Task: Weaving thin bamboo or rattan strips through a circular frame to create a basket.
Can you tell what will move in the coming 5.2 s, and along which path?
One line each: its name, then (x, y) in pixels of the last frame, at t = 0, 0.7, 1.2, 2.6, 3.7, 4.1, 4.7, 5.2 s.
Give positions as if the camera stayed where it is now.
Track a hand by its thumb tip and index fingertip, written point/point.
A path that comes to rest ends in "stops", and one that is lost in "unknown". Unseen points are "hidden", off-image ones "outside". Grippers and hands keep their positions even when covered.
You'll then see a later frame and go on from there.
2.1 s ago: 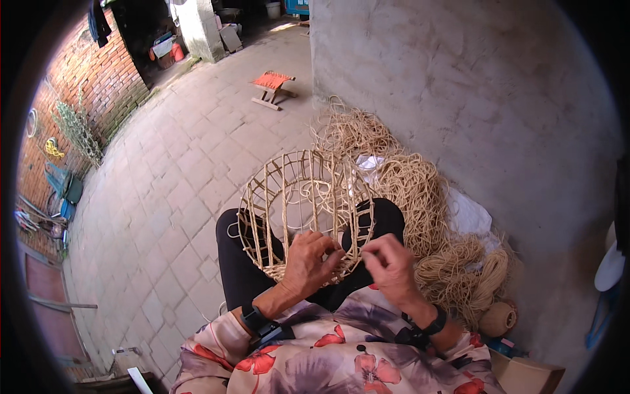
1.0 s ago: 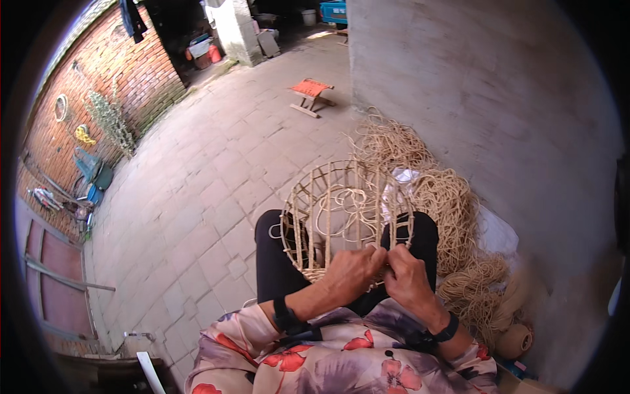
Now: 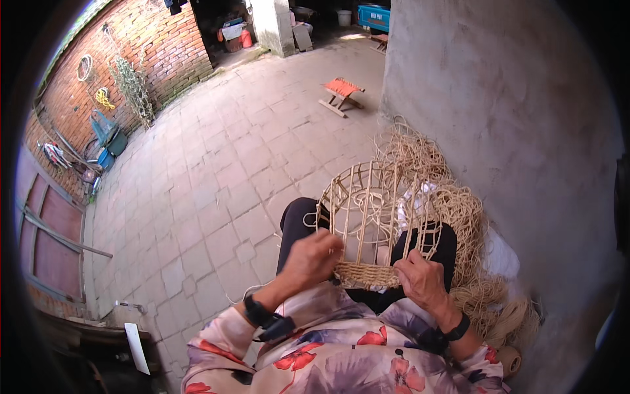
left hand: (343, 258)/(343, 253) (340, 263)/(338, 253) (381, 269)/(377, 263) (379, 250)/(382, 243) (382, 261)/(393, 249) (377, 262)/(389, 251) (373, 263)/(376, 252) (369, 269)/(370, 258)
right hand: (401, 272)/(403, 269) (421, 263)/(413, 252) (431, 258)/(428, 250) (389, 267)/(393, 265) (390, 268)/(392, 268) (390, 267)/(392, 265) (396, 278)/(391, 268) (383, 278)/(383, 271)

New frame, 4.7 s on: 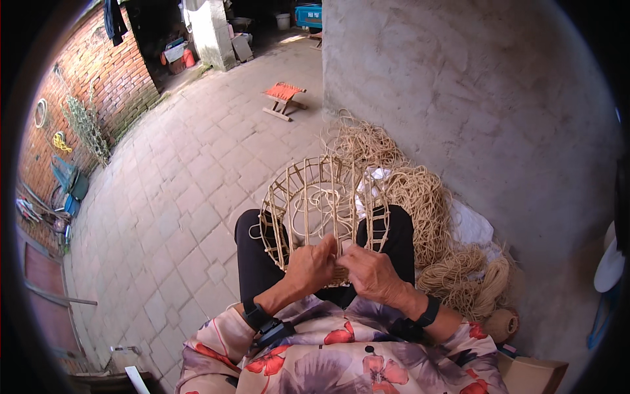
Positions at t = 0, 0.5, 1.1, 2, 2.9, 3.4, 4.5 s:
round rattan basket frame: (324, 221) (324, 220) (327, 222) (361, 143) (295, 232) (289, 242) (294, 245)
loose tangle of rattan cord: (325, 209) (325, 209) (325, 209) (325, 209) (325, 209) (325, 209) (338, 213)
left hand: (329, 260)/(329, 249) (326, 267)/(324, 256) (343, 221)/(346, 216) (283, 128)/(283, 131) (237, 230)/(239, 235) (228, 235)/(229, 242) (237, 232)/(243, 238)
right hand: (354, 270)/(345, 262) (341, 273)/(339, 266) (341, 274)/(337, 268) (426, 216)/(426, 198) (417, 287)/(416, 292) (398, 265)/(397, 268) (401, 241)/(400, 242)

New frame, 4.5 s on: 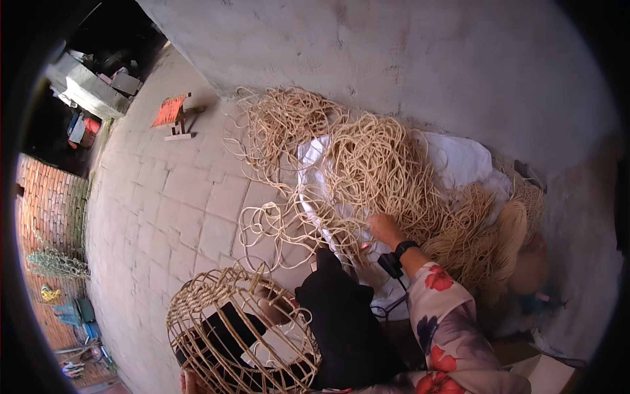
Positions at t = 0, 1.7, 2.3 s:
loose tangle of rattan cord: (285, 229) (358, 217) hidden
left hand: (186, 368)/(195, 364) (204, 379)/(202, 372) (185, 359)/(193, 361)
right hand: (374, 225)/(374, 225) (430, 207)/(428, 199) unknown

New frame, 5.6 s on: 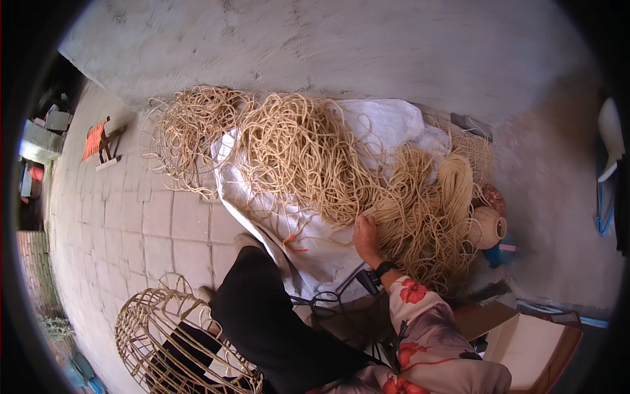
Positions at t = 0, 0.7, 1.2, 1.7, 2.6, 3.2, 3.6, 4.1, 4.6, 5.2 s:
round rattan basket frame: (185, 345) (184, 343) (183, 342) (186, 376) (186, 376) (186, 376) (186, 376) (186, 376) (181, 370) (187, 361)
long single rattan strand: (346, 229) (340, 236) (327, 242) (244, 340) (213, 311) (330, 321) hidden (202, 352) outside (261, 378)
left hand: outside/(159, 389) outside/(153, 381) outside/(157, 386) outside/(131, 380) unknown
right hand: (355, 223)/(357, 223) (367, 226)/(368, 228) (339, 241)/(342, 242) (203, 380)/(214, 377) (414, 188)/(415, 187) (490, 98)/(483, 85) outside (359, 208)/(360, 190) outside (254, 365)/(258, 358)

